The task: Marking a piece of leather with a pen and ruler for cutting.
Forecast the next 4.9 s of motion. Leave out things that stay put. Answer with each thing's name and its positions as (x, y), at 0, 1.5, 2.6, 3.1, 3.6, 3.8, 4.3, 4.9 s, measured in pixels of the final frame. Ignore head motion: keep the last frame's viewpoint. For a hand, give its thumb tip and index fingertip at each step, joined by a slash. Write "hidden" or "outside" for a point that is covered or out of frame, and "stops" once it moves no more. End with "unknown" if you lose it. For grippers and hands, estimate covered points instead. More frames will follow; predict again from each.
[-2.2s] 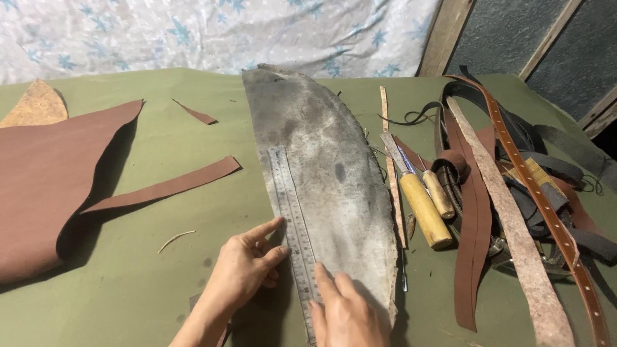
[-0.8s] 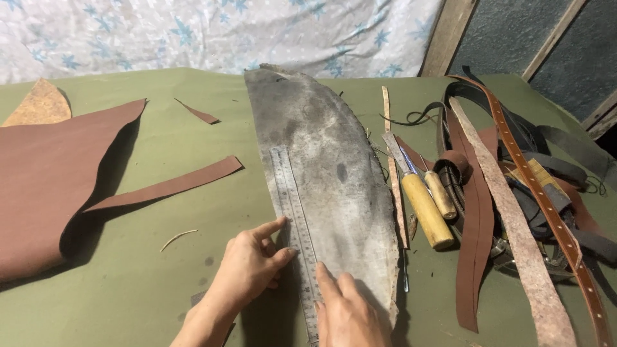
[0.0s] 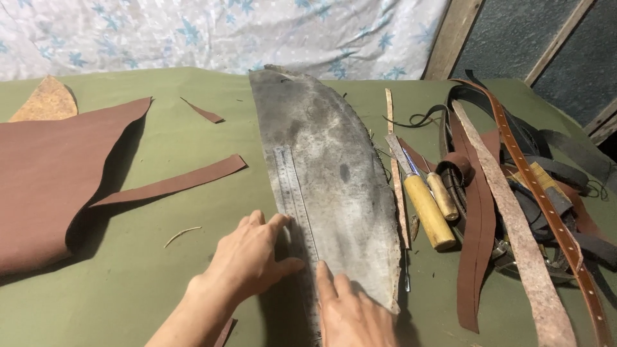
blue and white pen: (413, 165) (413, 165) (413, 165) (406, 160) (419, 175) (428, 134) (375, 109) (348, 141)
left hand: (301, 265)/(286, 217) (302, 269)/(295, 194) (299, 271)/(293, 194) (306, 270)/(295, 195) (304, 271)/(296, 195) (302, 271)/(294, 194) (295, 272)/(291, 207) (303, 275)/(290, 188)
right hand: (315, 319)/(321, 258) (323, 288)/(313, 258) (471, 168)/(496, 159) (415, 165)/(430, 167) (412, 168)/(441, 178) (439, 131)/(440, 140) (360, 146)/(354, 144) (337, 131)/(324, 150)

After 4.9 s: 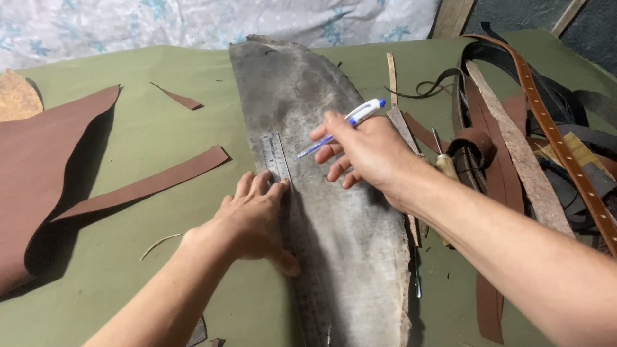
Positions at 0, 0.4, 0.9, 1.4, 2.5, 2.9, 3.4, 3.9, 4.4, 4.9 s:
blue and white pen: (340, 128) (338, 132) (322, 153) (299, 249) (305, 266) (311, 269) (311, 269) (310, 270) (307, 273) (307, 273)
left hand: (301, 281)/(283, 181) (299, 278)/(281, 181) (301, 279)/(274, 178) (294, 275)/(272, 171) (234, 242)/(231, 224) (296, 306)/(261, 217) (298, 306)/(259, 216) (297, 296)/(261, 217) stops
right hand: (328, 114)/(315, 137) (331, 114)/(327, 134) (311, 133)/(313, 165) (320, 255)/(303, 265) (339, 281)/(293, 231) (318, 281)/(296, 234) (317, 282)/(293, 232) (320, 285)/(301, 232) (312, 282)/(296, 229) (309, 281)/(300, 231)

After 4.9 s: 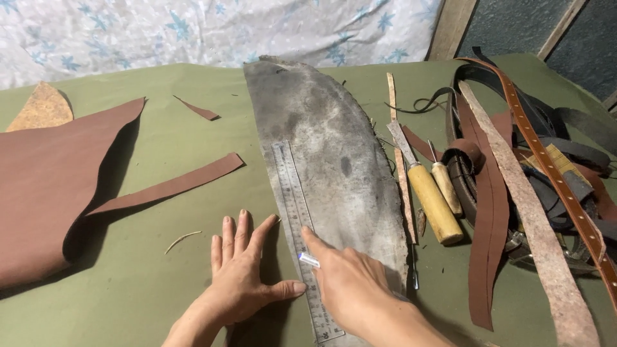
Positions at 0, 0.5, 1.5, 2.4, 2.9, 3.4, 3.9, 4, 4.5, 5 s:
left hand: (306, 291)/(272, 216) (308, 289)/(272, 206) (304, 294)/(286, 214) (305, 294)/(287, 214) (305, 295)/(287, 215) (305, 294)/(285, 214) (277, 297)/(251, 216) stops
right hand: (317, 272)/(308, 229) (318, 273)/(310, 229) (337, 290)/(311, 230) (320, 278)/(311, 230) (331, 281)/(305, 227) (321, 276)/(303, 229) (300, 280)/(305, 231) (292, 297)/(303, 229) (303, 295)/(304, 230) (299, 296)/(302, 230)

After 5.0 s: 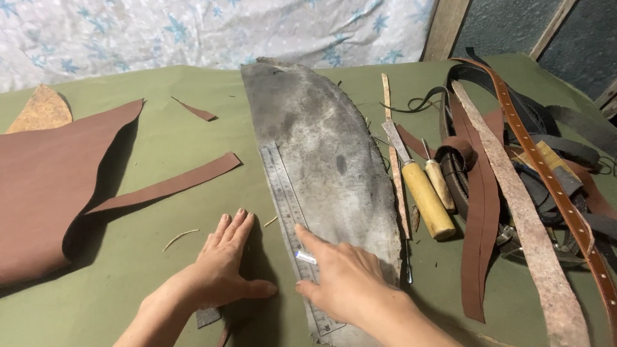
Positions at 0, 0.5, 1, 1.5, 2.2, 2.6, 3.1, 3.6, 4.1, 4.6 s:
left hand: (274, 293)/(249, 215) (275, 292)/(250, 214) (275, 293)/(250, 215) (275, 293)/(251, 215) (296, 275)/(261, 202) (296, 273)/(276, 212) (294, 280)/(272, 210) (293, 282)/(256, 215) (302, 290)/(257, 214) (302, 284)/(257, 213)
right hand: (295, 290)/(299, 226) (295, 285)/(296, 222) (293, 282)/(293, 223) (298, 274)/(292, 225) (335, 281)/(295, 223) (329, 272)/(298, 221) (310, 266)/(300, 226) (311, 266)/(300, 225) stops

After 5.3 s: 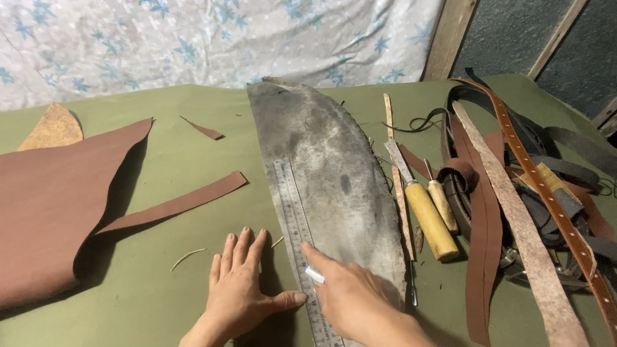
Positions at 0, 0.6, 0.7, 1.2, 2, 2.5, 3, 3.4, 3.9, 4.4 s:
left hand: (307, 298)/(262, 230) (307, 296)/(262, 230) (306, 297)/(262, 231) (305, 297)/(261, 230) (306, 301)/(261, 229) (308, 302)/(261, 229) (306, 302)/(283, 225) (307, 301)/(284, 226) (305, 304)/(288, 221) (305, 302)/(288, 223)

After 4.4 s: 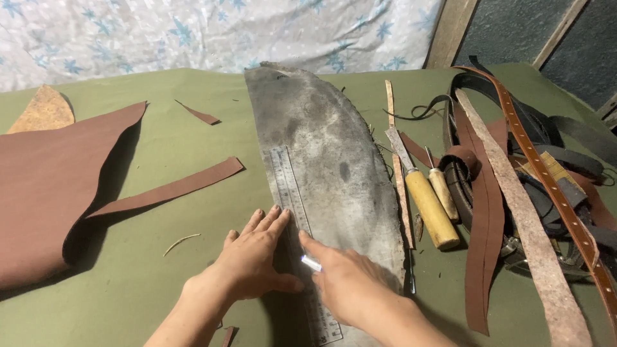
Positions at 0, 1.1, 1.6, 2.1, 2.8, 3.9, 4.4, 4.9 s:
left hand: (301, 290)/(285, 210) (292, 261)/(282, 215) (297, 265)/(284, 214) (277, 265)/(278, 212) (300, 272)/(282, 212) (300, 274)/(283, 208) (296, 262)/(290, 191) (298, 265)/(289, 192)
right hand: (318, 274)/(302, 237) (318, 277)/(302, 231) (317, 275)/(304, 234) (317, 277)/(306, 234) (304, 286)/(301, 232) (308, 285)/(303, 233) stops

